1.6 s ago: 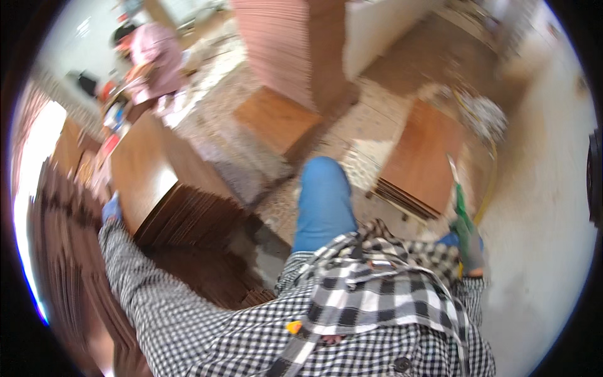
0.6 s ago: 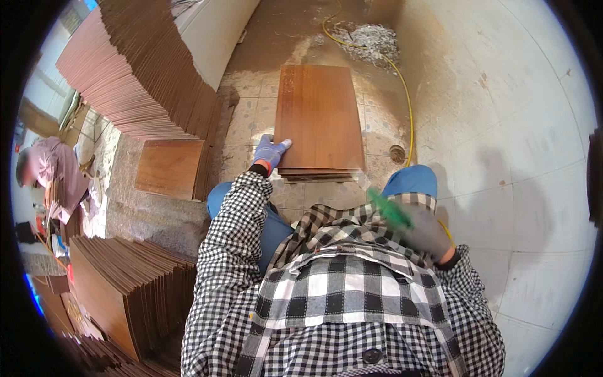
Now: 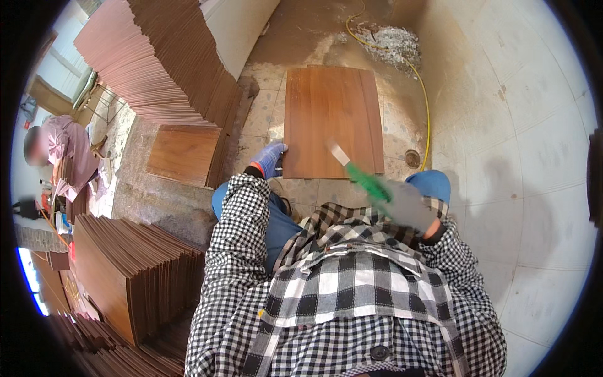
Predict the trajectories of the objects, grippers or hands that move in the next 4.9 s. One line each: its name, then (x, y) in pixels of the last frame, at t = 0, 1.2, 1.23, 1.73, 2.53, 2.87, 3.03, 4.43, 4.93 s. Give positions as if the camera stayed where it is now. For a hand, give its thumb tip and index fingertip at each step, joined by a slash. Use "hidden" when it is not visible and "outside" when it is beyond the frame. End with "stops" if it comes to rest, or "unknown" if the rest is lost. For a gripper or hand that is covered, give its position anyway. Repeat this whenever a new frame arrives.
green air blow gun: (366, 181) (379, 188) (384, 192) (398, 212) (339, 225) (368, 165) (380, 123) (402, 112) (409, 147)
brown wood-grain panel: (329, 123) (322, 124) (321, 125) (314, 121) (258, 93) (259, 94) (271, 92) (287, 113) (92, 235)
left hand: (287, 144)/(289, 144) (275, 129)/(274, 134) (274, 130)/(273, 135) (266, 128)/(266, 129) (274, 116)/(311, 120) (265, 119)/(302, 119) (278, 120)/(319, 129) (253, 138)/(256, 137) (89, 263)/(88, 258)
right hand: (366, 209)/(368, 188) (393, 181)/(393, 171) (396, 192)/(397, 182) (410, 223)/(409, 202) (361, 218)/(357, 189) (376, 183)/(376, 167) (381, 144)/(381, 135) (399, 140)/(393, 129) (414, 152)/(402, 152)

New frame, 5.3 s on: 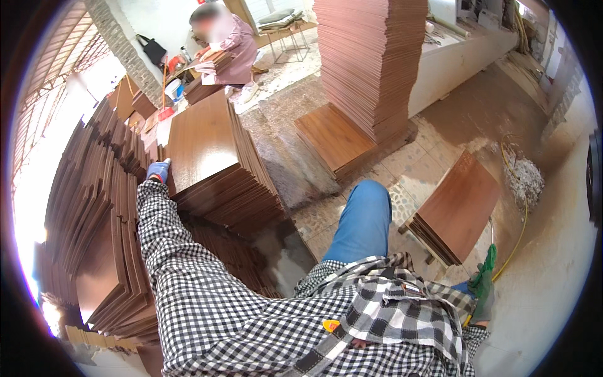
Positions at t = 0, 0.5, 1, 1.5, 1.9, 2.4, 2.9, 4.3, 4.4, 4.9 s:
green air blow gun: (486, 268) (448, 262) (440, 321) (437, 264) (439, 228) (488, 251) (458, 329) (449, 283) (455, 285) (505, 202)
brown wood-grain panel: (459, 205) (459, 205) (463, 213) (445, 221) (445, 224) (444, 225) (435, 214) (421, 152) (419, 150) (433, 164)
left hand: (176, 156)/(168, 162) (399, 174)/(400, 175) (431, 210)/(421, 207) (408, 229)/(405, 226) (416, 210)/(412, 212) (416, 197)/(412, 204) (413, 184)/(408, 186) (433, 172)/(449, 187) (431, 172)/(449, 188) (433, 179)/(451, 205)
right hand: (489, 273)/(480, 268) (445, 273)/(451, 265) (441, 333)/(450, 323) (441, 275)/(448, 272) (445, 238)/(450, 239) (472, 260)/(474, 261) (441, 342)/(445, 327) (445, 300)/(462, 277) (442, 305)/(457, 282) (483, 224)/(491, 209)

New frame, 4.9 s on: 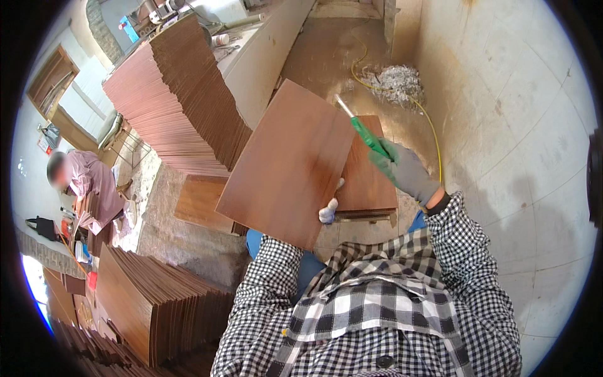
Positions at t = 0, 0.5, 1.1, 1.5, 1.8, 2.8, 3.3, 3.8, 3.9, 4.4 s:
green air blow gun: (368, 138) (391, 240) (389, 236) (359, 167) (396, 186) (393, 210) (345, 201) (277, 248) (319, 223) (391, 239)
brown wood-grain panel: (287, 164) (274, 169) (311, 151) (331, 169) (253, 175) (116, 282) (120, 287) (113, 281) (127, 297) (127, 297)
brown wood-grain panel: (366, 174) (366, 174) (366, 174) (366, 174) (366, 174) (366, 174) (366, 174) (366, 174) (366, 174) (352, 167)
left hand: (297, 176)/(331, 178) (293, 172)/(325, 173) (279, 170)/(286, 173) (299, 179)/(303, 183) (222, 198)/(231, 196) (155, 279)/(138, 263) (125, 274)/(123, 271) (140, 269)/(130, 274) (144, 254)/(132, 254) (325, 188)/(316, 192)
right hand: (363, 173)/(363, 153) (400, 245)/(392, 229) (403, 235)/(396, 216) (367, 190)/(367, 170) (399, 208)/(393, 197) (397, 220)/(396, 217) (360, 217)/(347, 215) (298, 257)/(301, 261) (338, 235)/(332, 229) (388, 259)/(391, 240)

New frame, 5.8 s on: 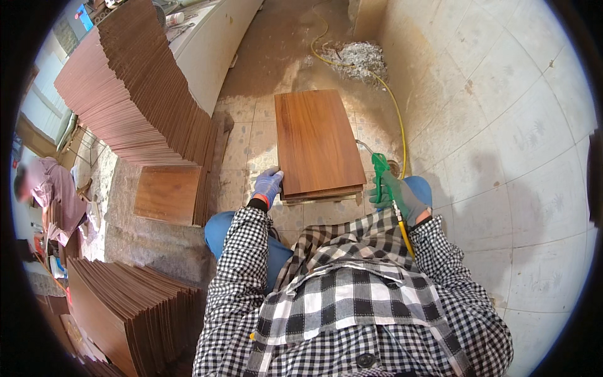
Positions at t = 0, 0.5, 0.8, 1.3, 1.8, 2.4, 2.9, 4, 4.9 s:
green air blow gun: (381, 168) (358, 191) (316, 158) (296, 143) (358, 222) (370, 200) (319, 163) (365, 108) (385, 222)
brown wood-grain panel: (318, 141) (303, 152) (301, 152) (302, 155) (300, 156) (278, 128) (231, 142) (258, 136) (277, 122)
left hand: (281, 171)/(279, 169) (264, 184)/(266, 182) (253, 170)/(262, 174) (260, 168)/(263, 173) (262, 166)/(263, 173) (256, 160)/(267, 163) (261, 154)/(295, 155) (269, 157)/(308, 165) (244, 148)/(253, 155)
right hand: (382, 172)/(374, 183) (359, 208)/(358, 197) (311, 181)/(317, 167) (299, 147)/(312, 146) (369, 224)/(372, 206) (376, 221)/(379, 187) (325, 201)/(321, 177) (356, 131)/(352, 124) (395, 225)/(384, 213)

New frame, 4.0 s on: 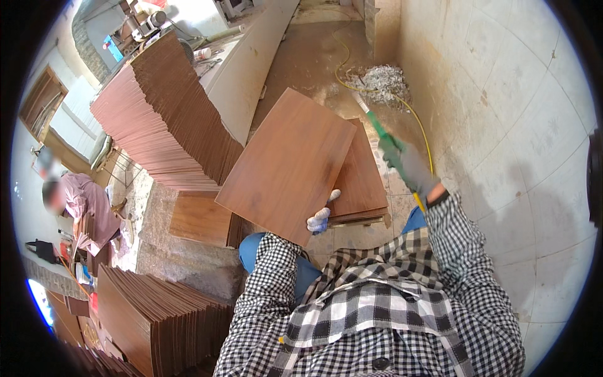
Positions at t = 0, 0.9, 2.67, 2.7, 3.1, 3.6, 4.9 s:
green air blow gun: (383, 135) (407, 240) (384, 199) (380, 204) (369, 229) (419, 221) (372, 223)
brown wood-grain panel: (287, 166) (308, 151) hidden hidden hidden hidden hidden
brown wood-grain panel: (360, 177) (360, 177) (360, 177) (360, 177) (333, 170) (337, 168) (327, 196)
left hand: (299, 184)/(334, 191) (276, 177)/(285, 183) (153, 286)/(148, 281) (173, 274)/(170, 267) (310, 199)/(299, 202) (313, 200)/(305, 204) (293, 203)/(292, 210)
right hand: (375, 157)/(373, 150) (415, 242)/(406, 232) (396, 208)/(385, 206) (389, 214)/(379, 210) (371, 247)/(371, 230) (418, 238)/(422, 225) (379, 227)/(382, 214)

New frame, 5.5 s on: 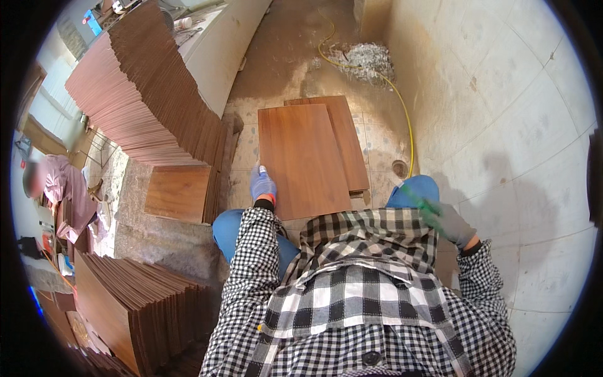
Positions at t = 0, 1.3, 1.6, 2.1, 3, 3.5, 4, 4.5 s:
green air blow gun: (421, 202) (370, 159) (344, 144) (373, 205) (392, 120) (397, 141) (389, 159) (405, 167)
brown wood-grain panel: (302, 161) (247, 149) (256, 150) (242, 150) (269, 128) (97, 255) (101, 285) (101, 285)
left hand: (260, 165)/(258, 163) (249, 162)/(287, 154) (260, 160)/(295, 153) (254, 167)/(287, 158) (229, 160)/(236, 161) (77, 295)/(81, 294) (111, 272)/(95, 266) (108, 254)/(105, 251)
right hand: (420, 218)/(416, 208) (366, 185)/(367, 161) (348, 166)/(343, 150) (380, 222)/(369, 209) (391, 140)/(382, 132) (400, 139)/(392, 140) (392, 160)/(383, 163) (403, 170)/(396, 172)

